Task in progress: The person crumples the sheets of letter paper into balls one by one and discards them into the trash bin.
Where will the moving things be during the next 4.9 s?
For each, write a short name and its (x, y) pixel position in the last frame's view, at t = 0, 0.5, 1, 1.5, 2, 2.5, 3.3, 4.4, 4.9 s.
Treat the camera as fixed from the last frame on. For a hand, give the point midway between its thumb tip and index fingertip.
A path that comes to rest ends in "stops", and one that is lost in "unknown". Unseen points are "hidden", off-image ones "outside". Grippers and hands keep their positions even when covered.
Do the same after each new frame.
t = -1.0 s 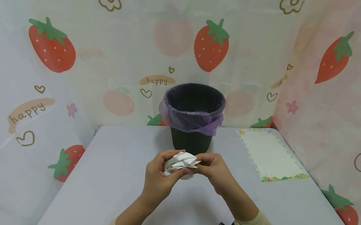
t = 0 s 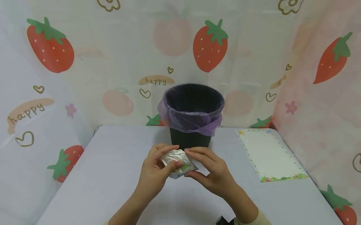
crumpled ball of letter paper: (179, 162) (183, 155) (181, 159) (177, 161) (181, 158) (185, 162) (182, 162) (188, 156) (188, 157)
left hand: (178, 151) (179, 153) (179, 155) (175, 153) (176, 150) (182, 155) (181, 157) (180, 156) (184, 158)
right hand: (184, 161) (189, 154) (186, 162) (186, 164) (186, 161) (183, 161) (182, 161) (188, 156) (187, 155)

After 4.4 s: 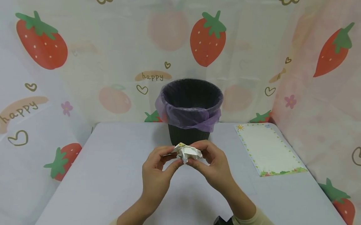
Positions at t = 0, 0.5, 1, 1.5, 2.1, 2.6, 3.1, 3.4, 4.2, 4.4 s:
crumpled ball of letter paper: (186, 153) (186, 153) (184, 155) (185, 159) (183, 158) (184, 159) (187, 156) (185, 161) (187, 159) (187, 156)
right hand: (186, 152) (185, 152) (187, 155) (185, 158) (180, 159) (182, 159) (187, 156) (184, 160) (185, 159) (187, 156)

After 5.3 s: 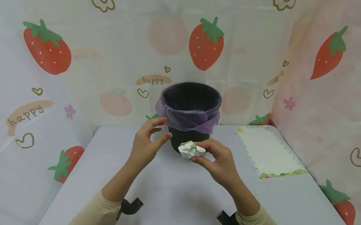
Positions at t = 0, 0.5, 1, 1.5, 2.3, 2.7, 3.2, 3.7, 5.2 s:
crumpled ball of letter paper: (191, 151) (191, 149) (192, 147) (192, 147) (192, 136) (194, 120) (192, 100) (190, 85) (196, 81)
left hand: (168, 127) (165, 111) (167, 101) (168, 100) unknown
right hand: (190, 151) (191, 148) (193, 146) (194, 147) (194, 137) (197, 122) (194, 103) (190, 86) (195, 80)

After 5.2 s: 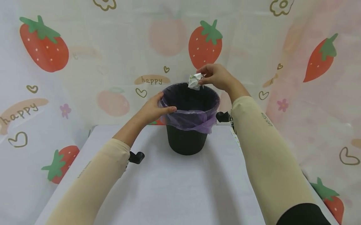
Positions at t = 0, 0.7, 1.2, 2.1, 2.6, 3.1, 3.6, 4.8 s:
right hand: (195, 81) (192, 82) (198, 83) (215, 97) (227, 107) (237, 116) (245, 126) (261, 144)

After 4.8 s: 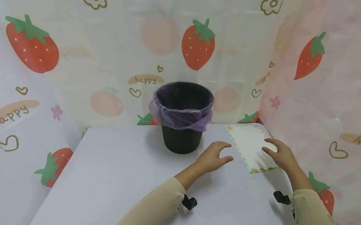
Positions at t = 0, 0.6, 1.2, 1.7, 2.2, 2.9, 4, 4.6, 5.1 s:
letter paper sheet with sun and leaf border: (254, 147) (255, 146) (252, 149) (244, 153) (242, 154) (238, 157) (224, 174) stops
left hand: (226, 149) (229, 154) (226, 155) (223, 159) (224, 162) (220, 164) (199, 180) (199, 183) (199, 184)
right hand: (255, 141) (254, 155) (250, 159) (243, 165) (240, 166) (242, 163) (233, 148) (231, 151) (231, 151)

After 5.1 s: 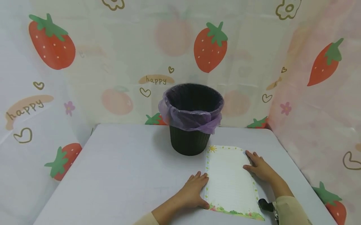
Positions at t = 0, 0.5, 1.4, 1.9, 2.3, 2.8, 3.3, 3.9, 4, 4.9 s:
letter paper sheet with sun and leaf border: (231, 179) (232, 178) (234, 175) (236, 173) (236, 172) (227, 157) (209, 142) (199, 147) (198, 145) (191, 138)
right hand: (238, 155) (244, 153) (247, 160) (250, 161) (252, 160) (245, 151) (231, 136) (214, 136) (213, 136) (218, 131)

